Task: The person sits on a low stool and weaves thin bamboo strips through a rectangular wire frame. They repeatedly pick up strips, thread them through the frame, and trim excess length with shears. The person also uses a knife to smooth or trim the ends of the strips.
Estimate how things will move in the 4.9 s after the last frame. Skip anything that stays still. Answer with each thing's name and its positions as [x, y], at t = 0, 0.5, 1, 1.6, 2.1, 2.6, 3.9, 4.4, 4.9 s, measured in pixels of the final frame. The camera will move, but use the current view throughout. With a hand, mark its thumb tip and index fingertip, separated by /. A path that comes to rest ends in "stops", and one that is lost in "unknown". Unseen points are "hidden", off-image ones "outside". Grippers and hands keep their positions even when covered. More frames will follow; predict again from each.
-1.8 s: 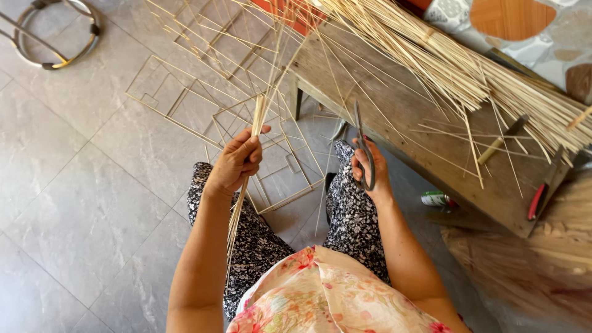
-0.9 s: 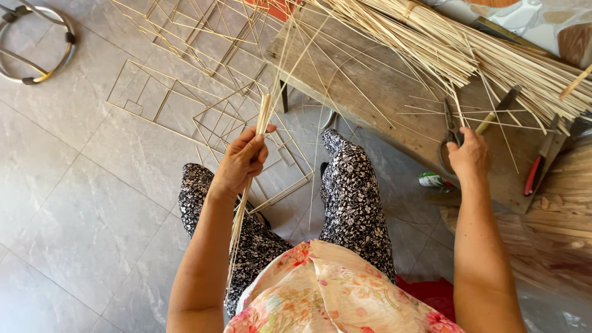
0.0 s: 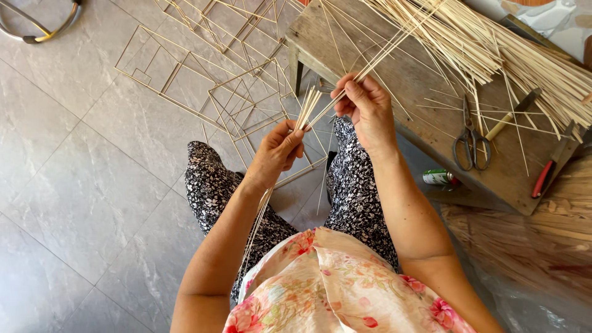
slim bundle of bamboo strips: [278, 166] [277, 164] [270, 165] [271, 161] [245, 169] [237, 175] [264, 108] [270, 112] [274, 119]
thin bamboo strip: hidden hidden hidden hidden hidden hidden [340, 131] [344, 136] [321, 120]
left hand: [300, 130]/[307, 132] [297, 128]/[301, 134] [292, 129]/[295, 137] [298, 129]/[302, 135] [262, 134]/[268, 139] [236, 125]/[250, 129] [282, 156]/[293, 160] [281, 160]/[293, 163] [287, 165]/[298, 167]
right hand: [352, 83]/[344, 84] [349, 83]/[342, 83] [395, 55]/[387, 55] [377, 74]/[367, 79] unknown

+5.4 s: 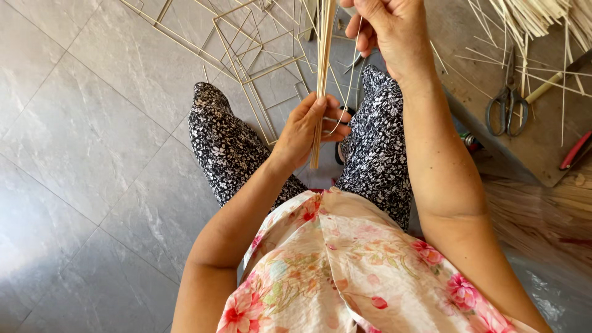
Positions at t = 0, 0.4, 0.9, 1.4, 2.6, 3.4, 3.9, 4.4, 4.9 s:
dark metal scissors: [508, 94] [508, 94] [508, 94] [508, 94] [507, 97] [508, 126] [440, 85] [447, 73] [495, 49]
slim bundle of bamboo strips: [324, 60] [330, 52] [328, 49] [309, 89] [304, 109] [300, 103] [303, 111] [297, 111] [207, 61]
thin bamboo strip: [355, 51] [358, 53] [357, 24] hidden hidden hidden hidden hidden hidden
left hand: [320, 97]/[334, 106] [326, 89]/[338, 101] [320, 96]/[332, 108] [262, 156]/[266, 171] [263, 161]/[268, 174] [255, 158]/[261, 172] [256, 163]/[263, 178] [253, 162]/[259, 176] [221, 134]/[235, 141]
right hand: outside/[355, 7] outside/[357, 10] [344, 31]/[338, 23] [396, 4]/[384, 5] [493, 124]/[511, 115] [494, 138]/[488, 122] [419, 92]/[413, 86] [420, 84]/[422, 73] [470, 56]/[487, 46]

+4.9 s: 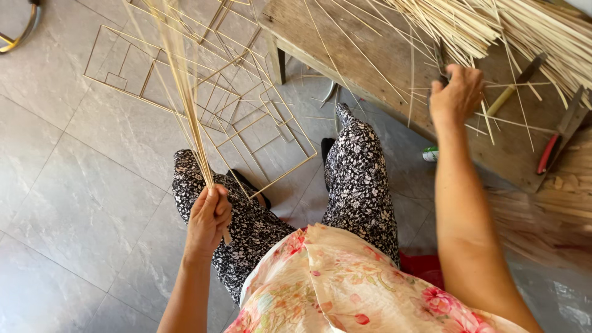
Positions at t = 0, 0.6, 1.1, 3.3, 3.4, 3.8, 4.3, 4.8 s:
dark metal scissors: [442, 80] [447, 84] [447, 84] [447, 84] [447, 84] [447, 84] [450, 75] [452, 86]
slim bundle of bamboo strips: [194, 130] [235, 112] [259, 103] [311, 105] [313, 105] [319, 104] [305, 133] [287, 144]
thin bamboo strip: hidden [341, 75] [306, 108] [331, 92] [336, 88] [337, 98] hidden hidden
left hand: [213, 189]/[226, 194] [251, 169]/[263, 172] [274, 155]/[285, 159] [300, 131]/[314, 146] [300, 136]/[313, 150] [295, 157]/[305, 170] [273, 187]/[278, 199] [255, 198]/[261, 209]
right hand: [429, 84]/[442, 74] [352, 108]/[348, 111] [340, 192]/[332, 194] unknown

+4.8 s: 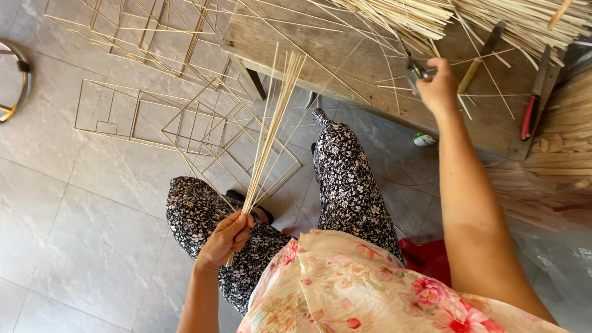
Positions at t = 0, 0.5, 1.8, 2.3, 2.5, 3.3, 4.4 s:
dark metal scissors: [415, 70] [380, 132] [374, 126] [408, 73] [421, 65] stops
slim bundle of bamboo strips: [264, 157] [263, 162] [270, 167] [185, 155] [191, 154] [193, 154] [194, 97]
left hand: [242, 215]/[249, 224] [238, 218]/[246, 229] [237, 221]/[245, 235] [207, 218]/[219, 222] [213, 213]/[225, 217] [218, 210]/[230, 212] [219, 144]/[231, 145]
right hand: [417, 82]/[428, 61] [388, 141]/[373, 124] [369, 138]/[370, 123] [398, 87]/[408, 74] [365, 96]/[372, 89] [355, 89]/[360, 88] [327, 36]/[329, 30]

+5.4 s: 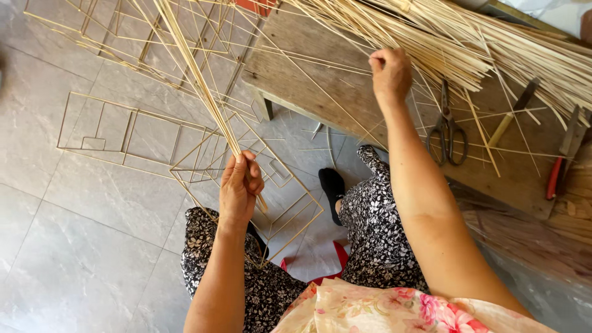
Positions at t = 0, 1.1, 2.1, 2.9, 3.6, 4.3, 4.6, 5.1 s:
slim bundle of bamboo strips: [209, 102] [200, 99] [231, 103] [243, 96] [212, 107] [208, 111] [218, 107] [222, 106]
thin bamboo strip: hidden [321, 48] [341, 62] [266, 71] hidden hidden hidden hidden
thin bamboo strip: hidden hidden hidden hidden [368, 43] [343, 67] [273, 84] [254, 90]
left hand: [238, 155]/[250, 157] [234, 151]/[247, 152] [253, 150]/[266, 153] [260, 150]/[272, 153] [243, 154]/[257, 156] [241, 157]/[254, 156] [252, 154]/[265, 155] [256, 154]/[266, 155]
right hand: [372, 57]/[375, 59] [390, 63]/[392, 65] [342, 76]/[343, 76] [280, 117]/[280, 117] [404, 67]/[405, 68] [354, 97]/[351, 96] [288, 130]/[286, 130] [264, 152]/[267, 152]

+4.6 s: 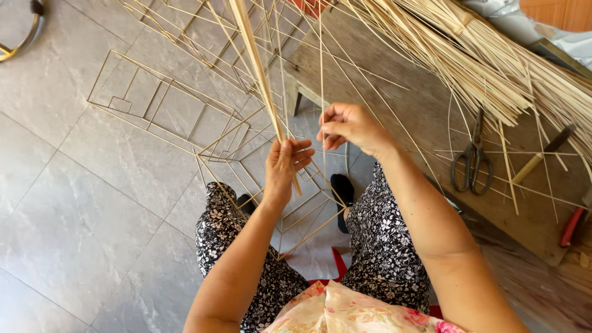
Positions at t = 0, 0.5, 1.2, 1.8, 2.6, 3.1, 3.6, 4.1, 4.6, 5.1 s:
slim bundle of bamboo strips: [265, 91] [267, 90] [246, 82] [253, 85] [262, 88] [267, 84] stops
thin bamboo strip: [322, 79] [300, 82] hidden hidden hidden hidden hidden hidden hidden hidden
thick bunch of bamboo strips: [449, 63] [449, 63] [457, 60] [459, 58] [436, 30] [504, 16] [432, 31] [440, 65] stops
left hand: [285, 141]/[297, 144] [288, 142]/[297, 146] [272, 136]/[285, 139] [274, 135]/[287, 139] [278, 134]/[290, 139] [282, 135]/[294, 139] stops
right hand: [325, 125]/[323, 125] [296, 142]/[298, 143] [429, 63]/[437, 58] [435, 66]/[457, 55] [456, 61]/[465, 59] [499, 27]/[519, 15] [459, 57]/[467, 49] [518, 14]/[495, 31] [516, 29]/[513, 33] [450, 83]/[457, 80]

